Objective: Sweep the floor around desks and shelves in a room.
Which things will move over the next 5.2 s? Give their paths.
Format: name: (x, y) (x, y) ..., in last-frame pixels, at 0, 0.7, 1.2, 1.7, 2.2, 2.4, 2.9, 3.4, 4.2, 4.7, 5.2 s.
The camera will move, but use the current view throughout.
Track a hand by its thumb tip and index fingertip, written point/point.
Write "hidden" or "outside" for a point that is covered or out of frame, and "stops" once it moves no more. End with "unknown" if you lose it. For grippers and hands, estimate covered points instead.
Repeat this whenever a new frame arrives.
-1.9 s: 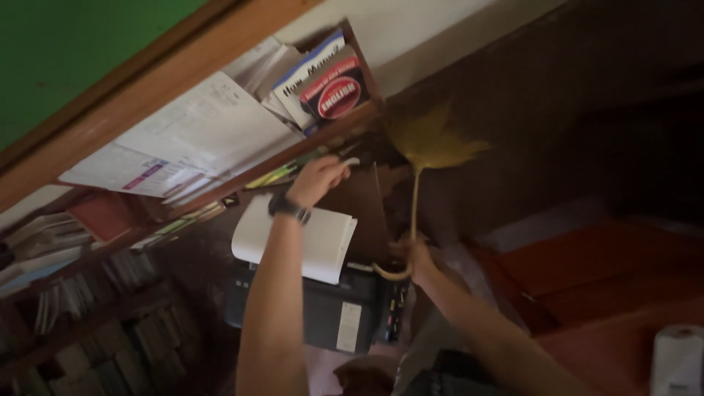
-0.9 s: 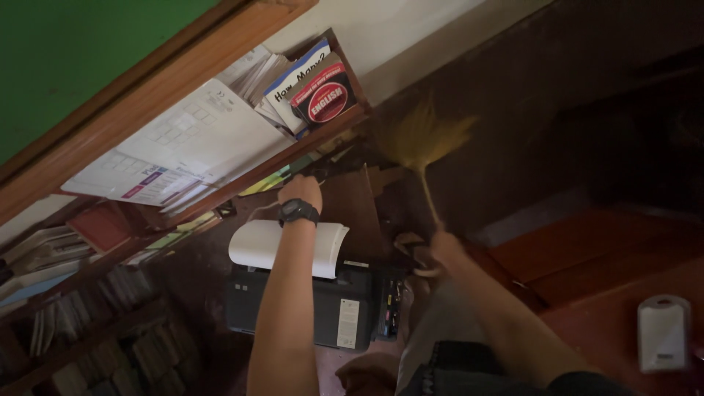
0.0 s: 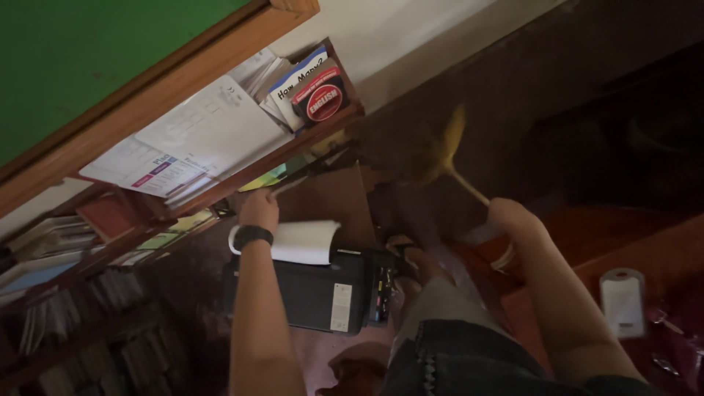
yellow grass broom with hooked handle: (451, 172) (387, 167) (386, 149) (387, 150) (387, 149) (390, 154) (407, 157) (385, 204) (382, 207) (406, 244) (363, 277)
white power cord: (284, 188) (312, 174) (255, 178) (292, 185) (234, 177) (189, 208) (73, 308) (113, 359) (185, 291) (238, 233) (217, 244)
left hand: (269, 193)/(271, 195) (305, 183)/(308, 179) (238, 185)/(243, 181) (291, 183)/(290, 191) (210, 196)/(222, 184) (183, 239)/(188, 226) (70, 338)/(58, 325) outside/(69, 386) (136, 351)/(137, 344) (276, 237)/(273, 224) (303, 239)/(311, 230)
right hand: (495, 217)/(494, 216) (364, 210)/(359, 215) (366, 210)/(365, 212) (370, 207)/(367, 210) (373, 211)/(374, 214) (377, 209)/(381, 214) (408, 191)/(411, 183) (378, 199)/(382, 193) (316, 198)/(328, 186) (315, 213)/(316, 206) (272, 254)/(248, 229)

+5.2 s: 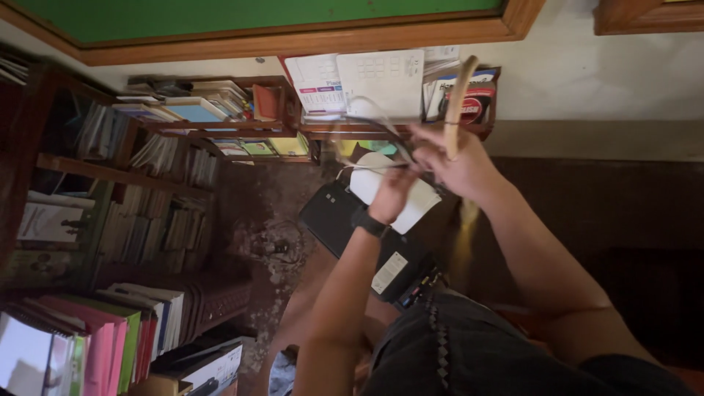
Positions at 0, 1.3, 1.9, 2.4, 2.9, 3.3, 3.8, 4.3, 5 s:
yellow grass broom with hooked handle: (468, 204) (456, 207) (463, 168) (493, 248) (470, 246) (443, 237) (479, 235) (487, 213) (477, 210)
white power cord: (374, 132) (225, 155) (348, 204) (355, 216) (356, 224) (352, 227) (359, 232) (366, 233) (366, 233)
left hand: (420, 170)/(428, 169) (239, 135)/(241, 131) (337, 229)/(347, 224) (363, 230)/(363, 221) (355, 246)/(358, 224) (384, 245)/(383, 232) (334, 235)/(332, 229) (357, 237)/(317, 228) (345, 260)/(328, 246)
right hand: (417, 152)/(411, 128) (393, 151)/(400, 151) (393, 175)/(394, 175) (386, 235)/(383, 235) (384, 223)/(380, 221) (345, 215)/(354, 218) (435, 176)/(439, 187) (492, 180)/(507, 191) (463, 206)/(481, 219)

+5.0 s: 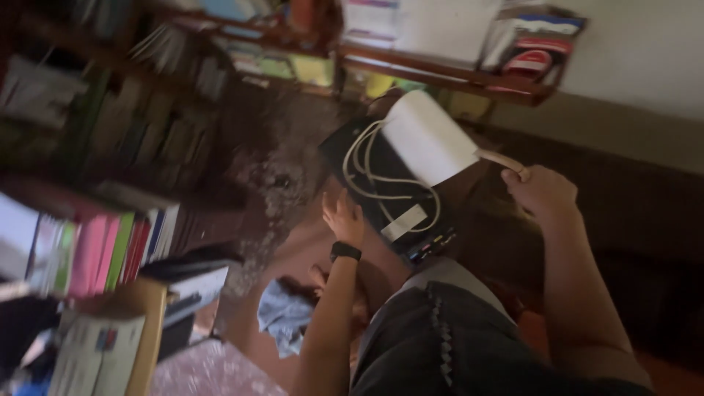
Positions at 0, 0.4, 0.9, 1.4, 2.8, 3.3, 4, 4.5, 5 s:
yellow grass broom with hooked handle: (517, 181) (482, 241) (426, 285) (382, 320) (352, 348) outside (330, 385) (330, 376) (307, 373)
left hand: (358, 207)/(344, 189) (322, 257)/(315, 251) (297, 315)/(293, 307) (270, 376)/(266, 369) (269, 359)/(261, 350) (276, 355)/(278, 348) (260, 334)/(246, 328) (255, 336)/(237, 326) (237, 324)/(233, 318)
right hand: (504, 174)/(518, 192) (449, 202)/(466, 212) (402, 279)/(425, 282) (357, 318)/(378, 316) (345, 350)/(355, 343) (328, 395)/(344, 366) (331, 379)/(349, 359) (322, 373)/(338, 366) (316, 370)/(322, 368)

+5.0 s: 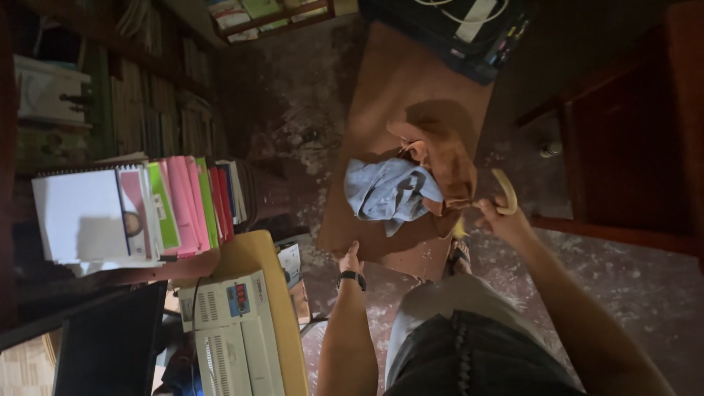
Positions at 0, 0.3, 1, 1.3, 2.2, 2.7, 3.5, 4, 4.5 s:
yellow grass broom with hooked handle: (471, 217) (473, 224) (480, 224) (495, 172) (484, 134) (619, 2) outside outside outside
long brown wooden table: (418, 99) (418, 109) (401, 110) stops
left hand: (357, 241)/(346, 248) (365, 240)/(358, 243) (436, 220)/(417, 206) (471, 198)/(447, 188) (494, 105)/(480, 98) (494, 59)/(486, 54) outside outside outside
right hand: (481, 201)/(481, 207) (492, 220)/(481, 220) (498, 250)/(495, 254) (516, 191)/(517, 198) (494, 136)/(491, 136) (579, 50)/(575, 51) outside outside outside

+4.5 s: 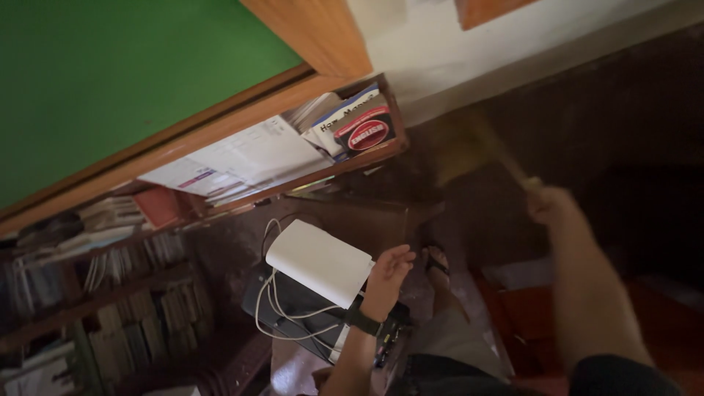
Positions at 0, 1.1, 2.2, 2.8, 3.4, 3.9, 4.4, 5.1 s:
yellow grass broom with hooked handle: (497, 152) (632, 246) (451, 348) outside outside outside outside outside
left hand: (406, 263)/(408, 249) (362, 331)/(363, 309) outside outside outside outside outside outside
right hand: (530, 181)/(531, 190) (561, 249)/(558, 244) (454, 374)/(452, 381) (472, 386)/(473, 393) outside outside outside outside

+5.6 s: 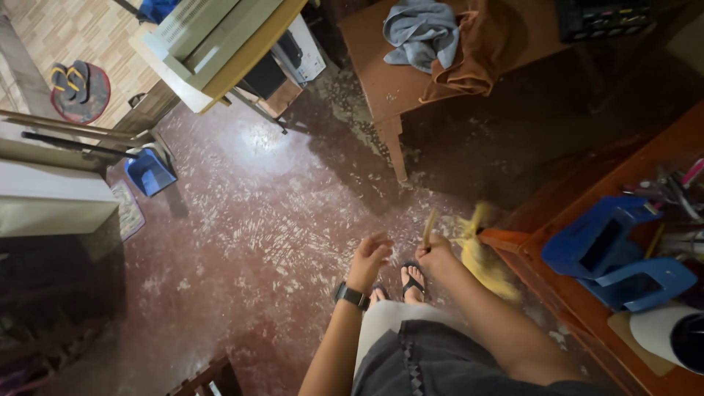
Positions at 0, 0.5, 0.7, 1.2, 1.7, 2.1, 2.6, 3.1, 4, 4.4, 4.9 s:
yellow grass broom with hooked handle: (468, 236) (463, 147) (482, 112) (489, 104) (493, 108) (512, 107) (528, 88) (554, 107) (532, 125) (478, 152) (511, 134)
long brown wooden table: (500, 33) (500, 33) (500, 33) (502, 30) (497, 24) (498, 29) (500, 51) (520, 66) (529, 55) (532, 55) (533, 60)
left hand: (384, 246)/(385, 234) (364, 173)/(364, 166) (365, 148)/(359, 153) (377, 127)/(376, 136) (374, 117)/(366, 130) (383, 127)/(376, 139) (402, 156)/(392, 170) (437, 179)/(428, 193) (395, 102)/(381, 74) (383, 107)/(372, 87) (384, 111)/(369, 91)
right hand: (430, 236)/(430, 238) (446, 169)/(450, 177) (455, 139)/(461, 149) (453, 126)/(456, 134) (459, 138)/(464, 148) (478, 135)/(481, 148) (500, 115)/(502, 119) (510, 142)/(513, 152) (479, 156)/(483, 159) (453, 160)/(457, 165) (461, 157)/(462, 161)

